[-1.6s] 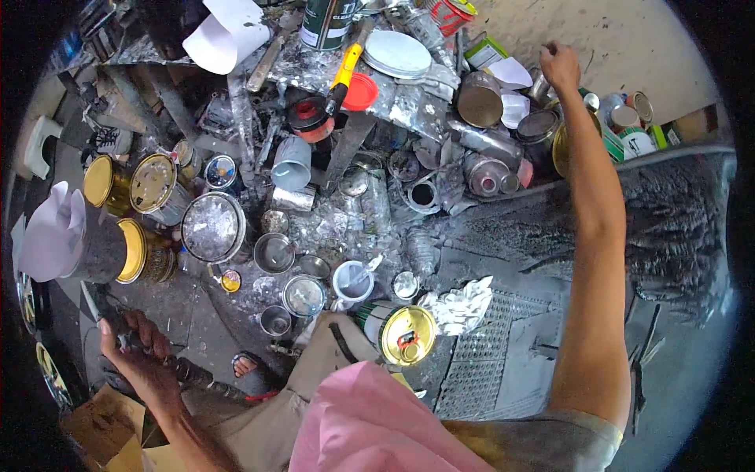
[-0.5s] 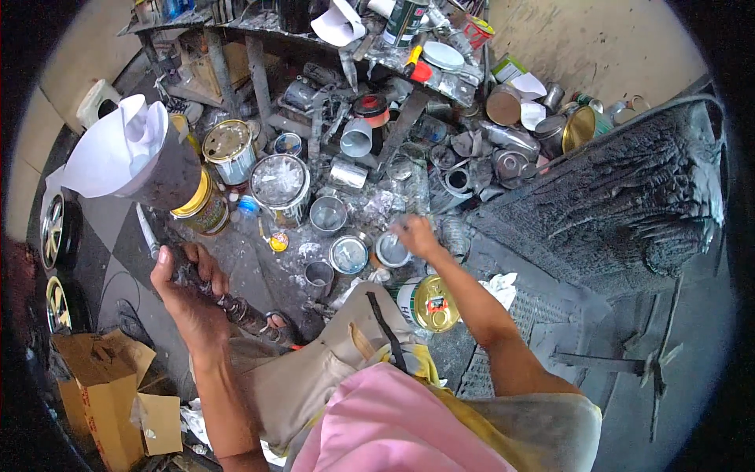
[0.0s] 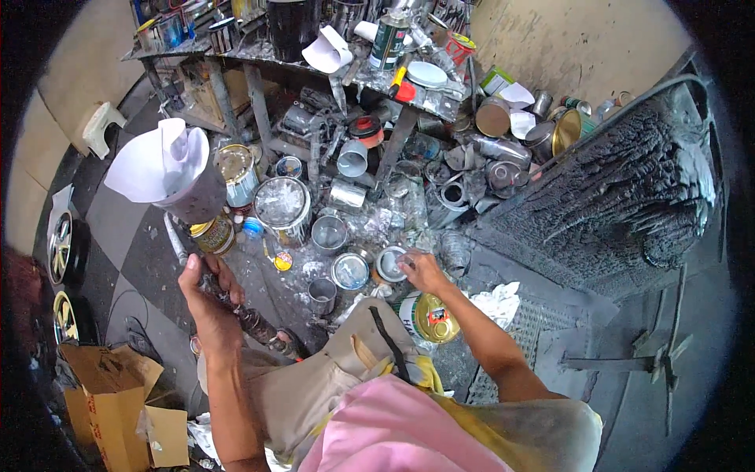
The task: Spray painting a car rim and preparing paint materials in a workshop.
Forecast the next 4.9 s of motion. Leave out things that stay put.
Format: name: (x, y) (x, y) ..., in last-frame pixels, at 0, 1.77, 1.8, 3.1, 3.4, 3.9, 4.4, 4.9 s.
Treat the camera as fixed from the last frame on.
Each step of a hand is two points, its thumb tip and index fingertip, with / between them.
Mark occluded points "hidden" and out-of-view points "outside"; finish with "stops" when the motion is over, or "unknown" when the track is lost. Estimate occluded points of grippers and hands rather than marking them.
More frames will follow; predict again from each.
paint spray gun with cup and paper strainer: (181, 230) (179, 236) (179, 236) (197, 238) (195, 239) (195, 238) (196, 238) (201, 234)
right hand: (402, 263)/(401, 259) (410, 257)/(408, 254) (411, 256)/(409, 252) (395, 256)/(398, 258) (405, 261)/(410, 262) (394, 250)/(402, 260) (404, 255)/(410, 251) (406, 255)/(406, 251)

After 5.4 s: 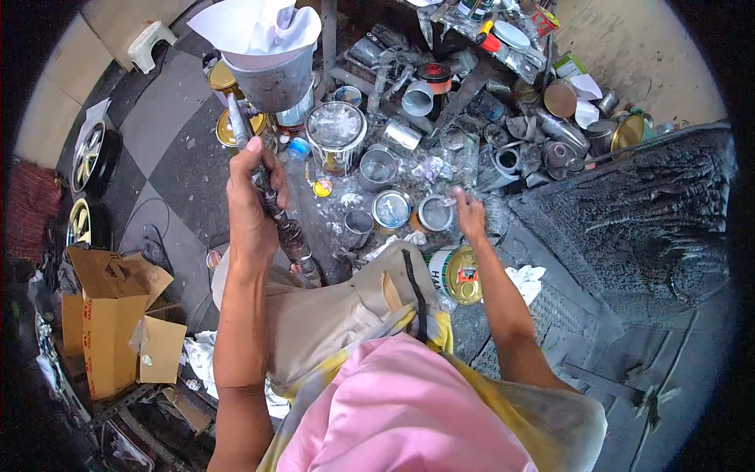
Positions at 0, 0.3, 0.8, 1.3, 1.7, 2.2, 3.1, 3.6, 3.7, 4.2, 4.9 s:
paint spray gun with cup and paper strainer: (254, 123) (260, 122) (261, 129) (260, 125) (258, 132) (266, 121) (271, 123) (347, 148) (356, 151) (366, 164) (367, 159)
plastic cup of grey paint: (435, 214) (435, 214) (435, 214) (435, 214) (435, 214) (435, 214) (435, 214) (435, 207) (440, 201) (498, 146) (458, 94)
flat paint stirring stick: (453, 201) hidden hidden hidden hidden hidden (467, 200) (470, 193) (478, 188) (529, 98) (471, 36)
left hand: (251, 142)/(270, 165) (256, 141)/(276, 163) (258, 148)/(274, 171) (257, 147)/(273, 172) (257, 151)/(272, 177) (259, 143)/(278, 164) (265, 145)/(283, 163) (345, 190)/(346, 192) (358, 197)/(357, 197) (366, 189)/(363, 197) (363, 179)/(364, 191)
right hand: (454, 193)/(452, 198) (479, 177)/(455, 191) (454, 167)/(451, 192) (445, 184)/(443, 206) (449, 176)/(441, 190) (458, 177)/(451, 192) (451, 210)/(472, 211) (420, 218)/(454, 192) (424, 211)/(459, 188) (487, 183)/(504, 108) (470, 132)/(459, 45)

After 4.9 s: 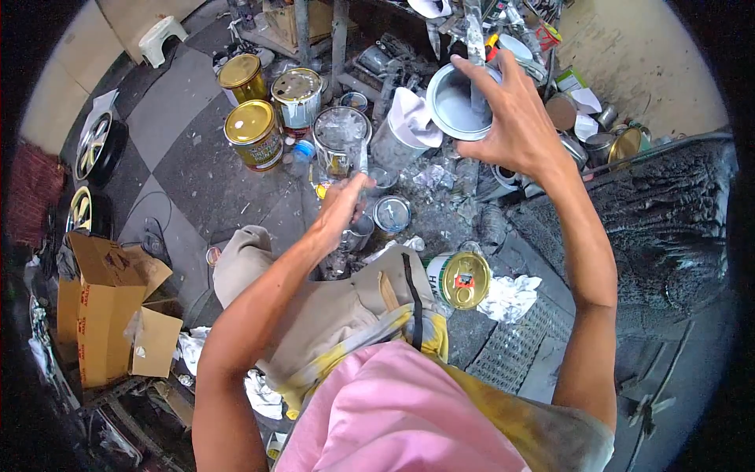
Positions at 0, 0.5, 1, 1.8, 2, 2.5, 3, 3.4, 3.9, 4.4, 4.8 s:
paint spray gun with cup and paper strainer: (372, 163) (375, 162) (375, 162) (377, 164) (377, 161) (380, 153) (339, 129) (322, 125) (321, 162) (304, 99) hidden
plastic cup of grey paint: (462, 101) (446, 98) (441, 102) (451, 184) (439, 202) (434, 205) stops
flat paint stirring stick: (475, 50) (437, 32) (417, 30) (479, 152) (459, 170) (468, 194) (460, 196) stops
left hand: (367, 181)/(367, 194) (372, 183)/(371, 195) (374, 183)/(373, 195) (372, 184)/(374, 196) (374, 182)/(376, 193) (373, 175)/(375, 185) (349, 155)/(347, 164) (335, 149)/(337, 155) (336, 193)/(338, 198) (329, 177)/(358, 218) unknown
right hand: (471, 139)/(465, 57) (465, 130)/(444, 57) (464, 132)/(436, 61) (447, 206)/(459, 165) (434, 223)/(448, 184) (427, 221)/(449, 194) (435, 248)/(441, 254) (434, 248)/(439, 259) (434, 257)/(438, 260) (422, 325)/(429, 247) unknown

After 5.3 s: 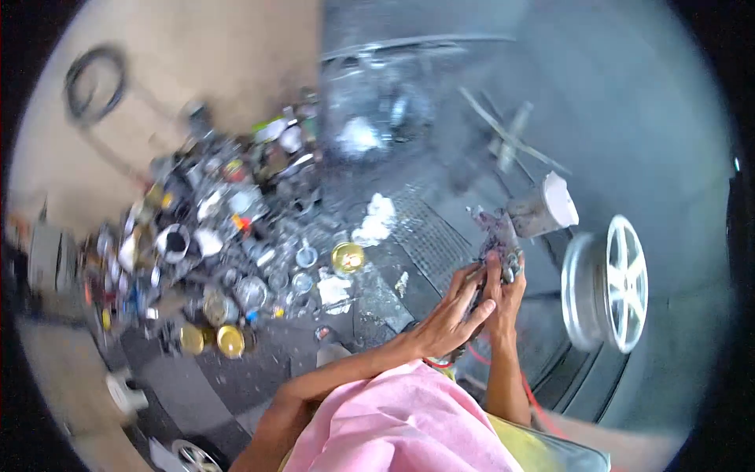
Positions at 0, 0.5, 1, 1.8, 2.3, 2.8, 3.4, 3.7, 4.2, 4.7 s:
paint spray gun with cup and paper strainer: (511, 229) (636, 285) (677, 320) (633, 256) (629, 294) (622, 306) (659, 295) (682, 281) (683, 295) (634, 299)
five-spoke car rim with yellow masking: (608, 284) (608, 284) (608, 284) (608, 284) (608, 284) (608, 284) (608, 284) (605, 290) (595, 296) (581, 303)
left hand: (492, 306)/(484, 268) (588, 339)/(590, 332) (630, 360)/(630, 359) (631, 243)/(625, 245) (630, 281)/(619, 283) (623, 290)/(612, 291) (626, 264)/(620, 268) (625, 272)/(618, 272) (628, 261)/(626, 259) (613, 262)/(617, 258)
right hand: (492, 257)/(497, 252) (627, 298)/(620, 298) (671, 330)/(668, 323) (632, 265)/(640, 263) (627, 296)/(633, 299) (621, 310)/(627, 312) (652, 295)/(656, 296) (681, 280)/(679, 287) (681, 294)/(680, 299) (632, 295)/(629, 300)

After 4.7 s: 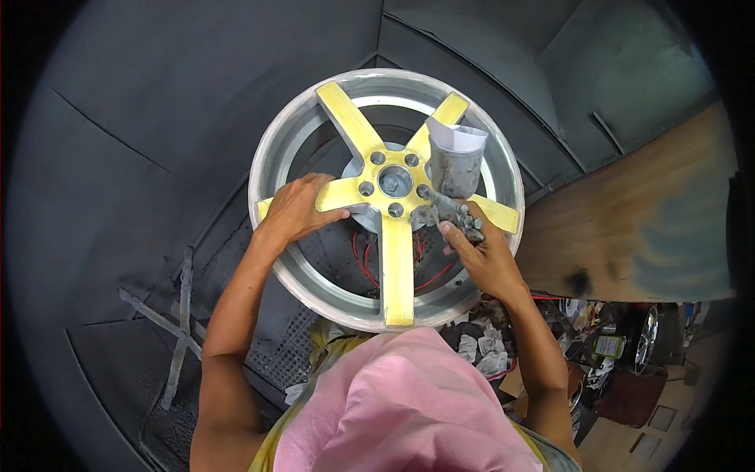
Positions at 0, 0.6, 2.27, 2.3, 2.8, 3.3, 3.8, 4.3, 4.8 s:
paint spray gun with cup and paper strainer: (451, 203) (517, 196) (466, 307) (466, 307) (476, 293) (473, 295) (506, 99) (527, 72) (532, 82)
five-spoke car rim with yellow masking: (390, 194) (382, 194) (404, 174) (404, 174) (408, 173) (406, 178) (411, 172) stops
left hand: (345, 215)/(331, 182) (349, 216)/(311, 197) (336, 276)/(330, 267) (337, 278)/(330, 268) (373, 290)/(360, 290) (311, 248)/(308, 237) (272, 197)/(279, 207) (302, 214)/(309, 219) (308, 199)/(322, 199)
right hand: (445, 225)/(447, 208) (514, 217)/(516, 201) (465, 347)/(465, 310) (464, 345)/(463, 309) (475, 333)/(473, 297) (474, 335)/(471, 299) (513, 123)/(499, 120) (523, 87)/(519, 92) (543, 105)/(528, 103)

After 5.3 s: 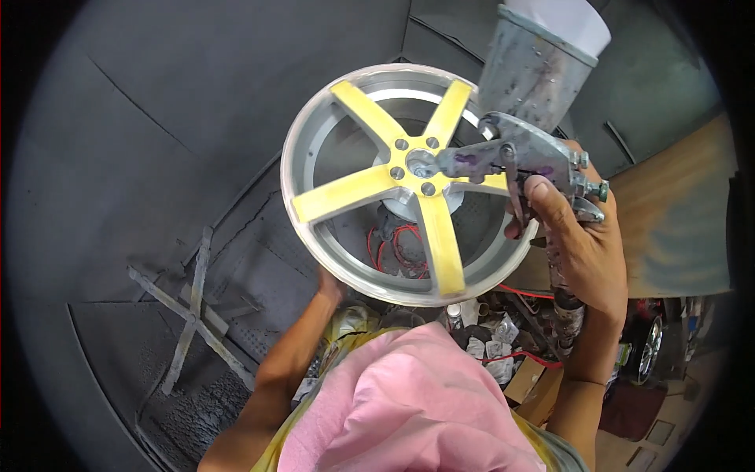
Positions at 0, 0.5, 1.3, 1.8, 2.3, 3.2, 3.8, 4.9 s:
paint spray gun with cup and paper strainer: (523, 144) (517, 105) (547, 116) (520, 130) (555, 123) (556, 124) (559, 114) (582, 146)
left hand: (324, 250)/(340, 244) (312, 242)/(332, 235) (320, 249)/(337, 247) (327, 260)/(346, 260) (320, 247)/(336, 245) (318, 219)/(333, 215) (333, 258)/(354, 255) unknown
right hand: (539, 172)/(523, 160) (512, 127)/(509, 124) (546, 142)/(541, 131) (526, 157)/(517, 152) (554, 153)/(548, 136) (554, 141)/(552, 134) (561, 134)/(555, 123) (576, 168)/(569, 156)

